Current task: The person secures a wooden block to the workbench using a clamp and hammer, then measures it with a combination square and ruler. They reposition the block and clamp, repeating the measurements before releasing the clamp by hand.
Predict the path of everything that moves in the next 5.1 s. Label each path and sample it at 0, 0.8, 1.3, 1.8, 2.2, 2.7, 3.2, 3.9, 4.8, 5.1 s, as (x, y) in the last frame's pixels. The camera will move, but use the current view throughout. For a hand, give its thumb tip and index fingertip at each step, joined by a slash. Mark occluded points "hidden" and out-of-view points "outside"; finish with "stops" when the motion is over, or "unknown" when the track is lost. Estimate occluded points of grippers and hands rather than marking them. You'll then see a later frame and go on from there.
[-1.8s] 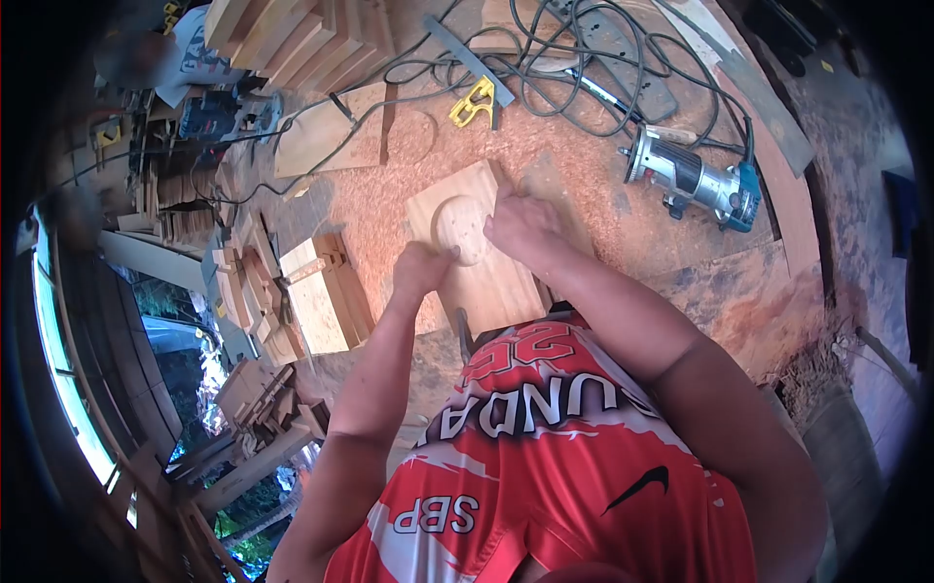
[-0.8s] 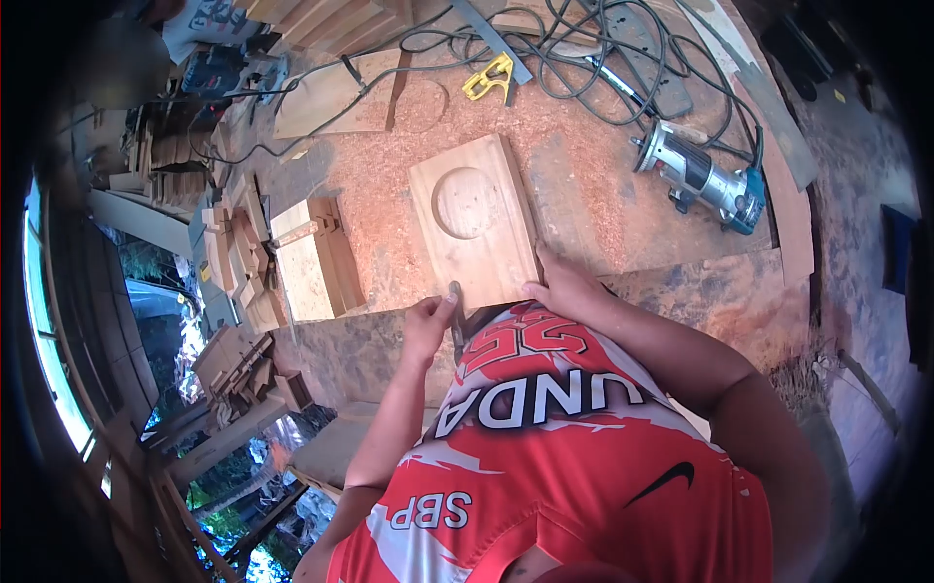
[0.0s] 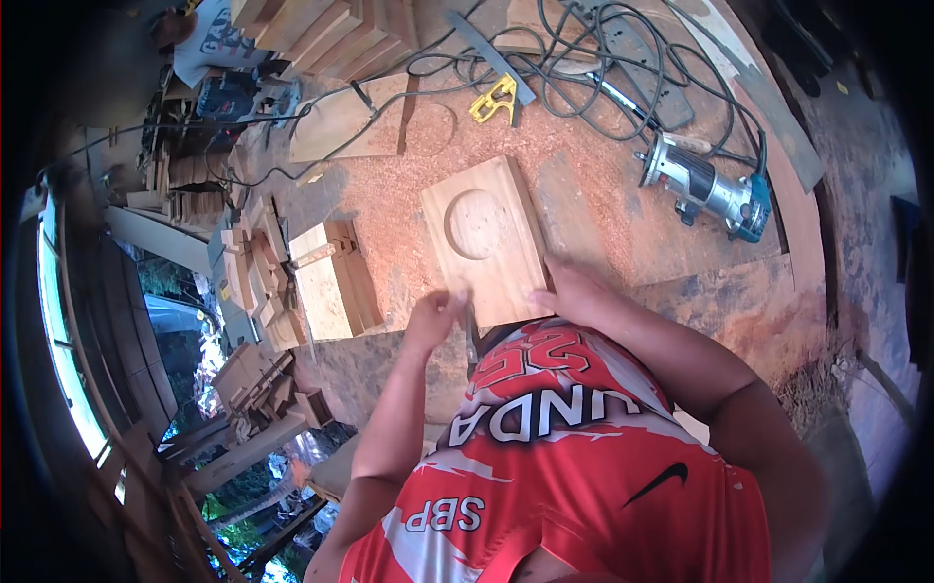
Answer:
yellow combination square with steel ruler: (499, 76) (499, 76) (499, 76) (499, 76) (499, 76) (482, 61) (507, 98) (575, 366) stops
wooden block with round recess: (486, 243) (471, 232) (459, 213) (466, 210) (476, 226) (480, 240) (490, 252) (493, 239) stops
left hand: (465, 296)/(453, 298) (458, 195)/(432, 183) (451, 201)/(421, 190) (447, 196)/(426, 178) (487, 194)/(483, 156) (490, 196)/(479, 159) (496, 200)/(487, 162) (505, 198)/(504, 161) stops
right hand: (537, 288)/(553, 242) (480, 188)/(477, 159) (486, 190)/(487, 152) (491, 196)/(515, 159) (492, 186)/(510, 151) (485, 86)/(493, 50) (479, 84)/(498, 78) (581, 373)/(582, 362) (581, 363)/(579, 351) (579, 365)/(577, 352)

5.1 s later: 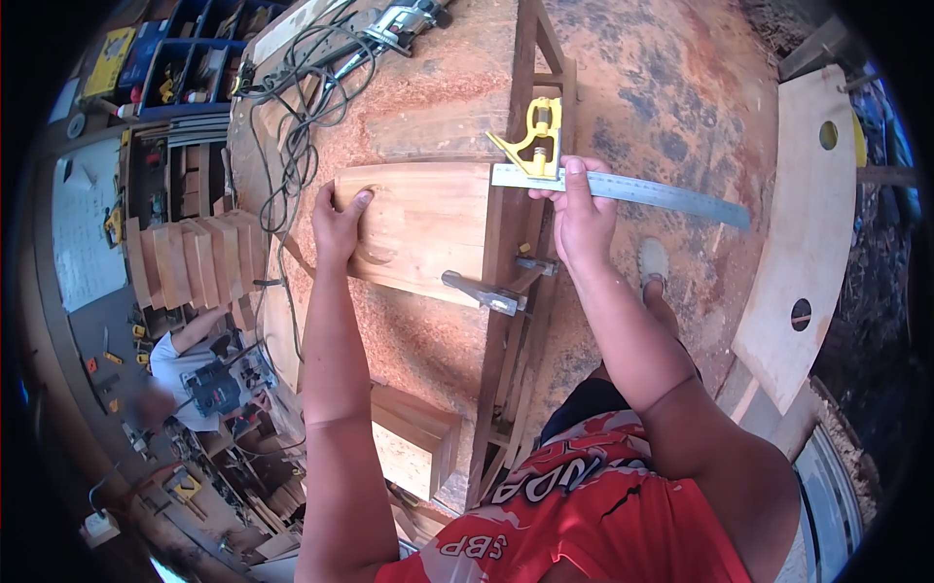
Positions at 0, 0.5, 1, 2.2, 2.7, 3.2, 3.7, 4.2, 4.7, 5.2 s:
yellow combination square with steel ruler: (584, 181) (578, 175) (602, 176) (602, 184) (653, 202) (623, 228) (444, 90) (276, 204) (279, 240) (280, 235)
wooden block with round recess: (420, 229) (421, 227) (424, 223) (426, 224) (410, 227) (410, 222) (379, 258) stops
left hand: (369, 189)/(347, 180) (369, 190)/(343, 179) (371, 192)/(339, 177) (361, 195)/(341, 209) (334, 263)/(344, 268) (354, 261)/(344, 265) (477, 318)/(412, 305) (481, 298)/(424, 297) stops
right hand: (578, 157)/(562, 158) (575, 155)/(563, 155) (599, 156)/(587, 154) (596, 165)/(586, 161) (649, 191)/(636, 187) (579, 228)/(570, 219) (404, 95)/(410, 111) (266, 235)/(278, 237) (275, 260)/(289, 258) (279, 256)/(293, 253)

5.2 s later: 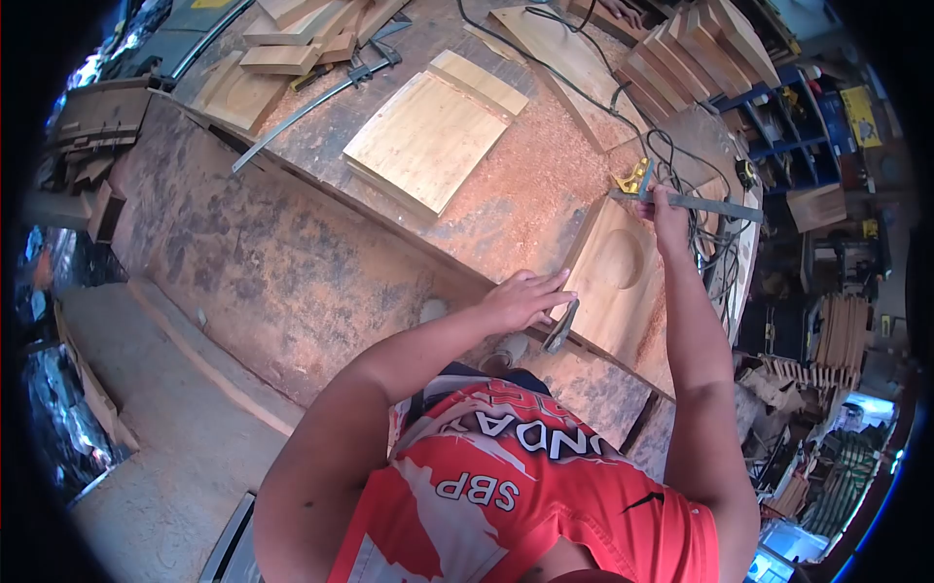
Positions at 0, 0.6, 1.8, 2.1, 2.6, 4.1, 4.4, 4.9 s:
yellow combination square with steel ruler: (667, 197) (693, 285) (692, 322) (673, 260) (657, 192) (703, 205) (689, 230) (669, 242)
left hand: (545, 317)/(573, 291) (573, 249)/(588, 220) (626, 212)/(613, 202) (594, 271)/(609, 223) (545, 318)/(568, 289) (596, 245)/(592, 221) (616, 234)/(599, 217) (614, 248)/(596, 229)
right hand: (657, 182)/(647, 187) (701, 277)/(692, 269) (727, 325)/(718, 319) (699, 251)/(690, 247) (657, 183)/(649, 185) (719, 205)/(705, 218) (705, 232)/(704, 248) (674, 267)/(680, 263)

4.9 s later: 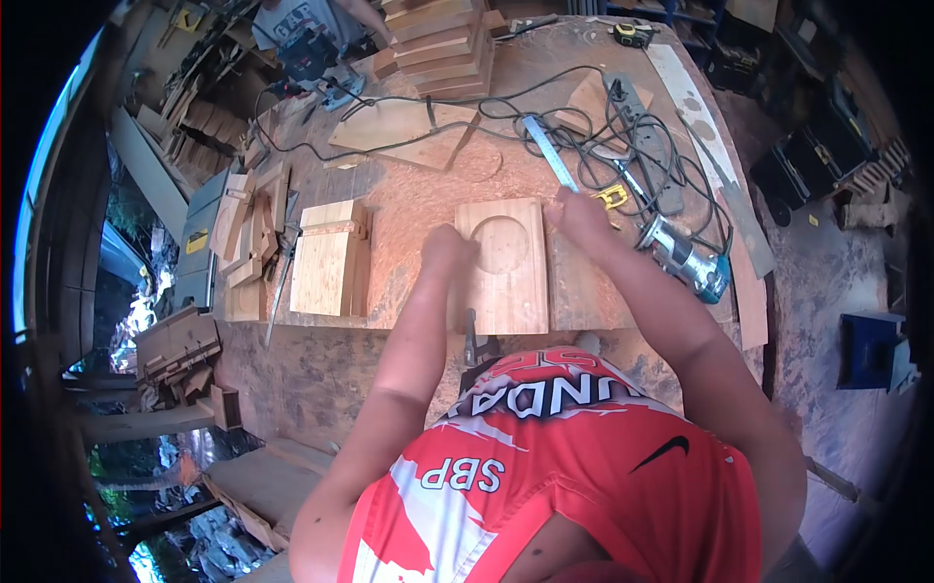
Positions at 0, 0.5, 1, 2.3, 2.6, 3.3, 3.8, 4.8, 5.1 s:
left hand: (476, 244)/(456, 240) (479, 251)/(458, 256) (479, 249)/(454, 252) (449, 236)/(459, 262) (449, 225)/(459, 253) (488, 220)/(488, 200) (487, 223)/(466, 206) (474, 230)/(457, 215) (473, 232)/(456, 216)
right hand: (547, 210)/(564, 197) (533, 263)/(546, 242) (534, 260)/(546, 242) (535, 257)/(544, 236) (539, 252)/(545, 233) (511, 222)/(509, 203) (510, 222)/(523, 196) (514, 226)/(529, 195) (514, 231)/(530, 198)

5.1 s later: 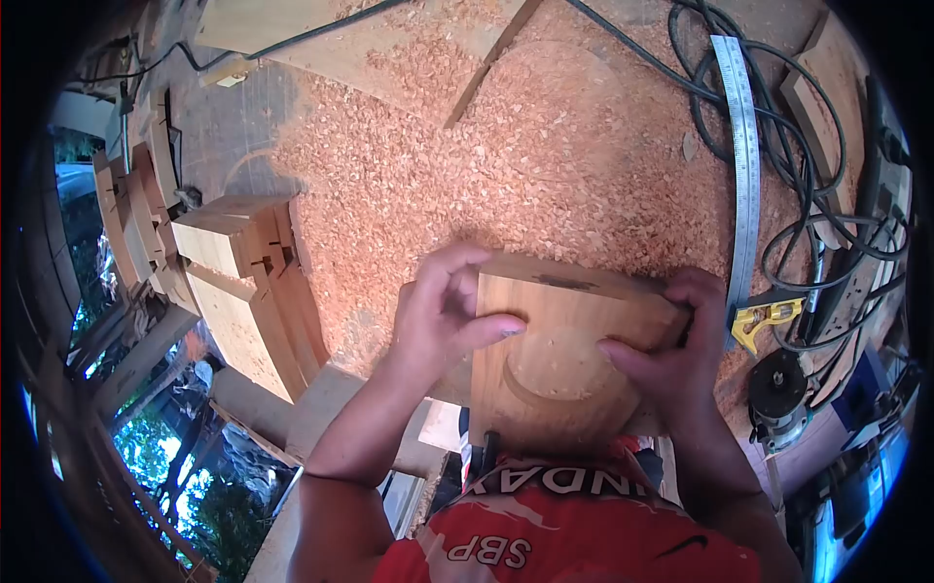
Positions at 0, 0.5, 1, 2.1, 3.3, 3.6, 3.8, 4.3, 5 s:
yellow combination square with steel ruler: (747, 226) (747, 226) (747, 226) (713, 521) (573, 462) (573, 451) (573, 455) (574, 453) (696, 481)
wooden block with round recess: (560, 353) (580, 348) (576, 363) (563, 381) (547, 324) (551, 324) (553, 324) (559, 330) (567, 392)
left hand: (516, 327)/(477, 253) (518, 324)/(485, 257) (518, 316)/(484, 257) (581, 348)/(550, 284) (579, 322)/(544, 254) unknown
right hand: (604, 341)/(669, 292) (613, 348)/(689, 287) (626, 356)/(674, 294) (728, 569)/(728, 545) (569, 478)/(579, 474) (570, 463)/(578, 462) (570, 469)/(578, 468) (571, 464)/(580, 462) (619, 513)/(641, 510)

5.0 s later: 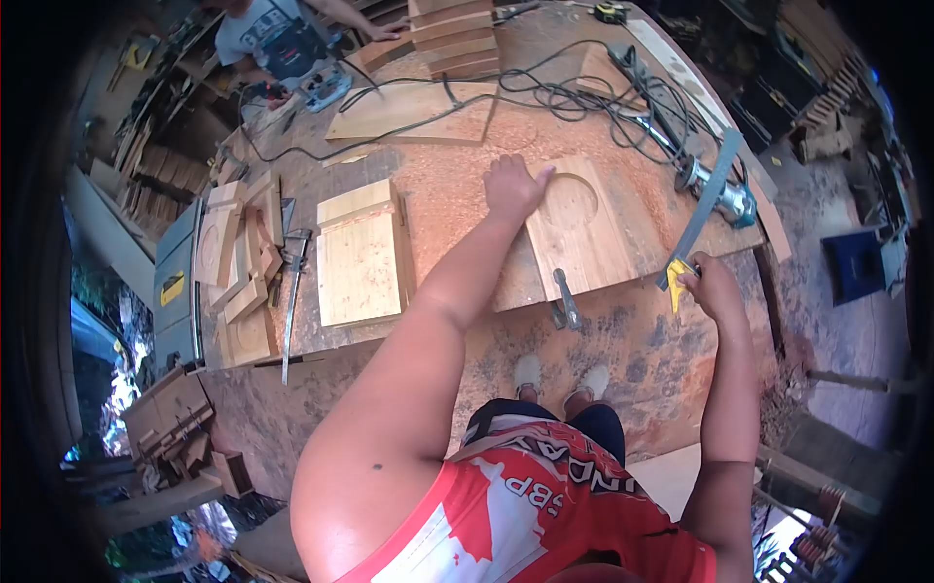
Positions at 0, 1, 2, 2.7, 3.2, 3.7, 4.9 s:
yellow combination square with steel ruler: (696, 226) (594, 145) stops
wooden block with round recess: (579, 227) (569, 199) (563, 191) (573, 208) (574, 228) stops
left hand: (549, 166)/(514, 162) (525, 166)/(512, 167) (541, 188)/(511, 179) (557, 176)/(529, 159) (558, 179)/(528, 165) (556, 179)/(528, 165) (560, 179)/(538, 162)
right hand: (682, 278)/(691, 266) (576, 176)/(580, 155) (578, 178)/(584, 161) (576, 179)/(577, 157) (574, 176)/(576, 156) (573, 176)/(575, 155) (574, 176)/(591, 150)

